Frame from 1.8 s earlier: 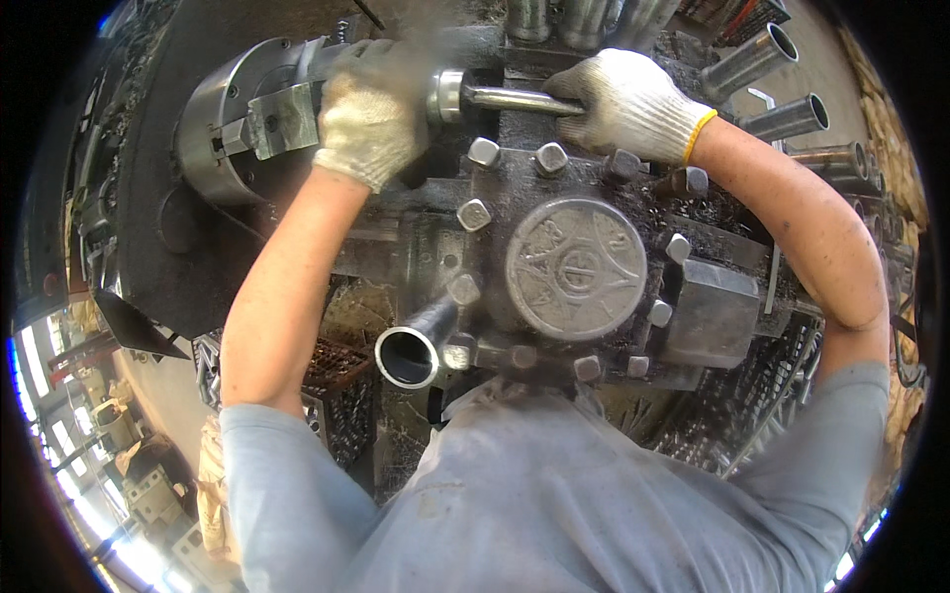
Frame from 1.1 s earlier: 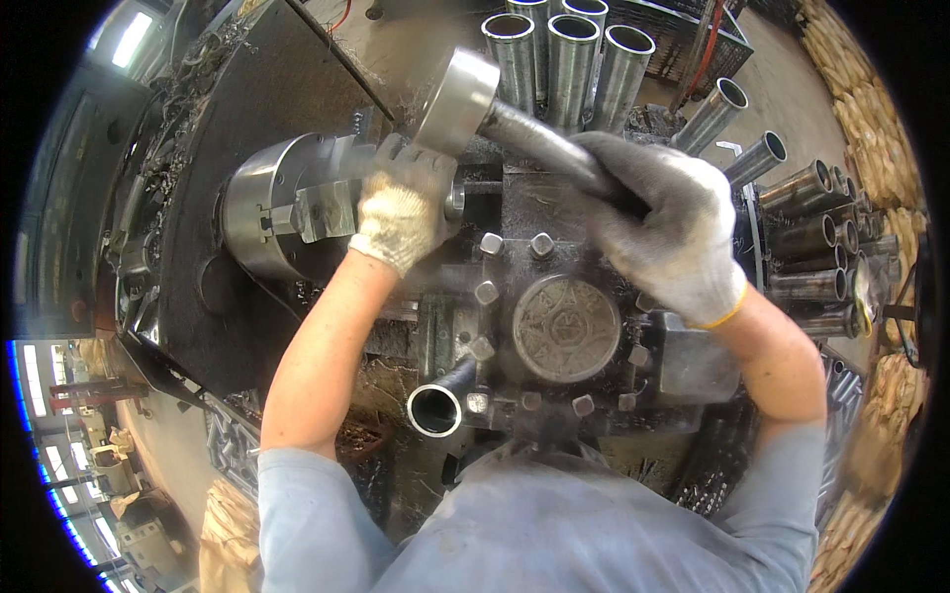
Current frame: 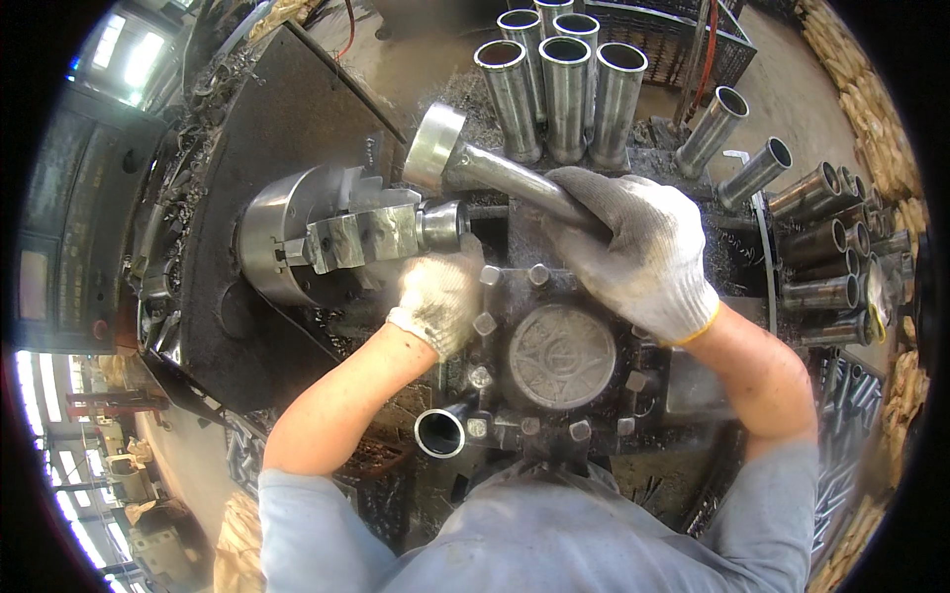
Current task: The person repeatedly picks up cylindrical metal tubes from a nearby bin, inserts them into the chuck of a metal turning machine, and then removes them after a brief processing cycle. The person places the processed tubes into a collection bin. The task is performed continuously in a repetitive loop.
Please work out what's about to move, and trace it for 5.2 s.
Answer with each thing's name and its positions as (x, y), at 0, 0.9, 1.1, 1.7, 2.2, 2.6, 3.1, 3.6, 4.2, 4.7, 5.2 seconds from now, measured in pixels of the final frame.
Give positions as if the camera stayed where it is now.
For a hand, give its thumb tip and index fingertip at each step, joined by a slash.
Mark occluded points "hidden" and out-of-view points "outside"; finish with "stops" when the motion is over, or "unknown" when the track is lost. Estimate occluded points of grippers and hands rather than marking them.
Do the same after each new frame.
large steel plug gauge: (497, 175) (503, 163) (529, 199) (506, 227) (506, 224) (537, 203) (508, 349) outside outside outside outside
left hand: (465, 286)/(458, 236) (453, 235)/(445, 198) (451, 238)/(446, 197) (450, 227)/(443, 208) (447, 239)/(442, 199) (454, 226)/(446, 204) (469, 200)/(468, 164) (441, 569)/(433, 562) outside outside outside
right hand: (563, 227)/(562, 178) (573, 214)/(555, 173) (583, 213)/(576, 194) (560, 247)/(552, 228) (560, 239)/(546, 217) (593, 219)/(581, 194) (646, 324)/(643, 254) (419, 590)/(413, 576) outside outside outside

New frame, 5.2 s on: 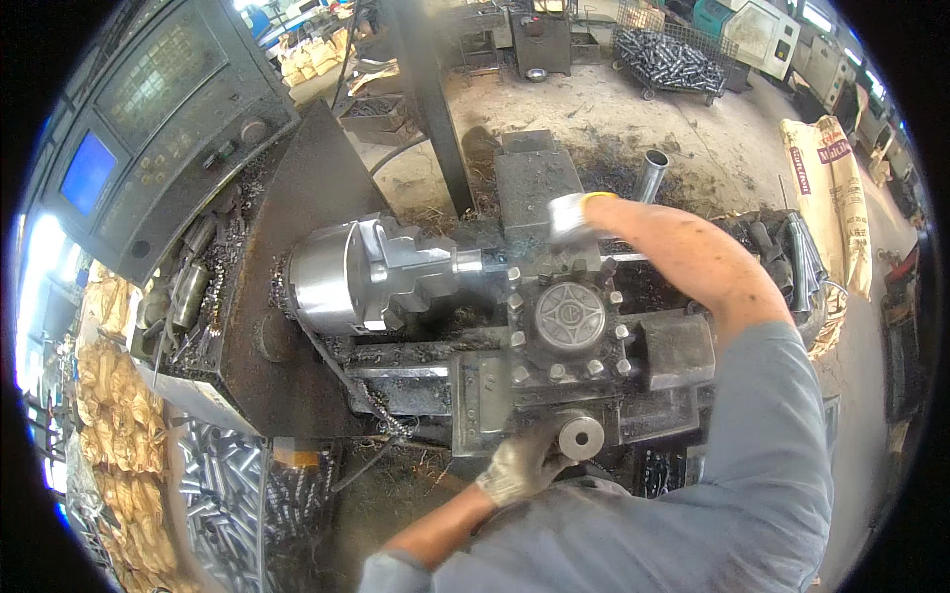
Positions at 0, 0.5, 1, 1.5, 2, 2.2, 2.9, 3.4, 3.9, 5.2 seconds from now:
small steel plug gauge: (721, 287) (711, 288) (702, 289) (632, 230) (612, 244) (591, 240) (515, 261) (536, 254) (531, 117) (506, 265)
left hand: (568, 456)/(565, 418) (482, 272)/(477, 252) (510, 118)/(522, 121) (481, 282)/(470, 271) (499, 84)/(497, 99) (454, 185)/(430, 174) (458, 271)/(459, 261) (463, 283)/(461, 257) (537, 202)/(534, 204) (463, 281)/(457, 261)
right hand: (562, 247)/(569, 243) (688, 286)/(687, 273) (718, 287)/(719, 283) (664, 250)/(662, 240) (645, 261)/(646, 255) (619, 261)/(623, 251) (544, 278)/(536, 266) (566, 272)/(565, 262) (533, 202)/(545, 193) (547, 276)/(537, 265)

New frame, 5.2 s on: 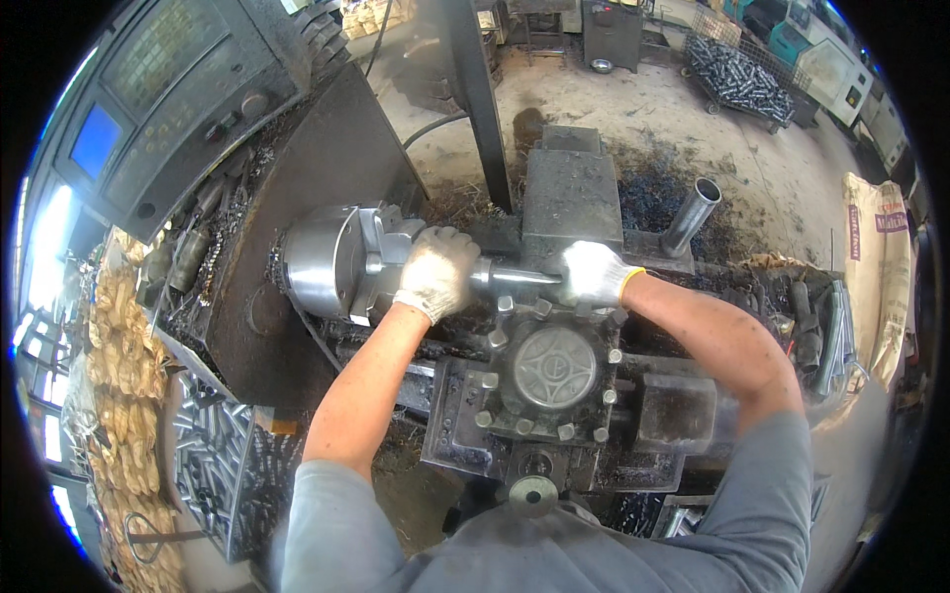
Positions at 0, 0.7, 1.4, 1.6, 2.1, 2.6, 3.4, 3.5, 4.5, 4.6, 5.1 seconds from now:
small steel plug gauge: (515, 276) (522, 277) (556, 254) (638, 241) (747, 340) (752, 356) stops
steel tube with flared end: (438, 264) (438, 264) (438, 264) (438, 264) (438, 264) (438, 264) (452, 267) (453, 268) (456, 440) (469, 426) (467, 482)
left hand: (468, 282)/(465, 260) (465, 282)/(464, 260) (465, 287)/(464, 258) (467, 287)/(467, 256) (344, 417)/(336, 412) (282, 430)/(285, 426) (359, 257)/(341, 222) (358, 256)/(340, 221) (467, 422)/(475, 405) (462, 416)/(457, 390) (427, 409)/(434, 396)
right hand: (558, 293)/(552, 278) (561, 298)/(563, 279) (597, 267)/(605, 257) (647, 272)/(653, 260) (712, 349)/(718, 340) (736, 387)/(738, 381) (494, 304)/(496, 297) (492, 300)/(495, 289) (458, 475)/(490, 452) (467, 467)/(482, 452) (462, 524)/(496, 503)

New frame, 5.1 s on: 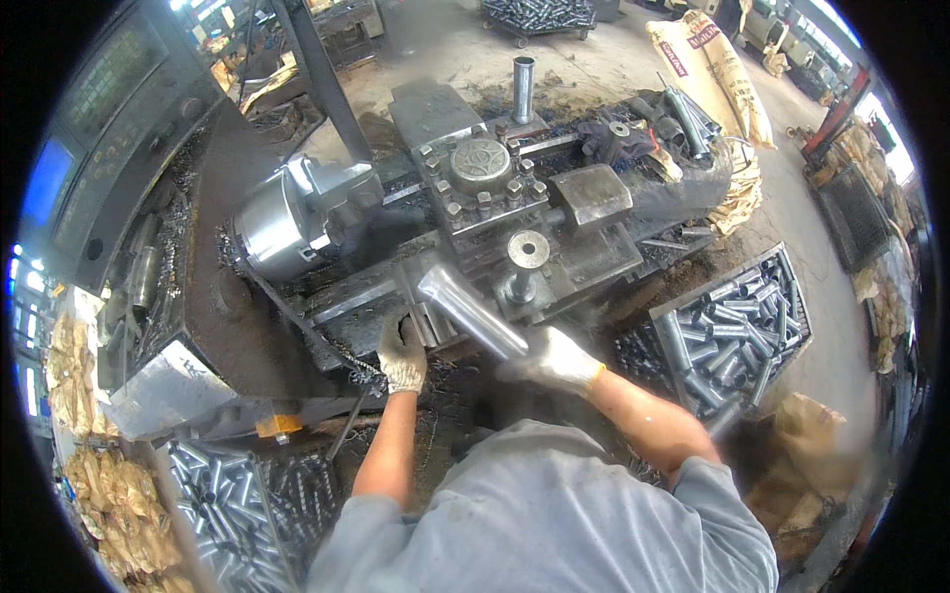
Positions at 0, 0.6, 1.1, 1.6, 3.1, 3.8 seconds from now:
large steel plug gauge: (525, 259) (532, 260) (532, 257) (526, 307) (558, 352) (527, 362)
steel tube with flared end: (475, 317) (345, 296) (329, 268) (332, 286) (403, 300) (422, 299)
left hand: (406, 321)/(405, 308) (353, 278)/(375, 272) (285, 252)/(327, 241) (291, 277)/(341, 274) (378, 273)/(418, 272) (428, 279)/(447, 285)
right hand: (499, 374)/(514, 353) (527, 304)/(534, 282) (512, 287)/(524, 278) (530, 333)/(545, 325) (573, 395)/(568, 365) (544, 389)/(544, 360)

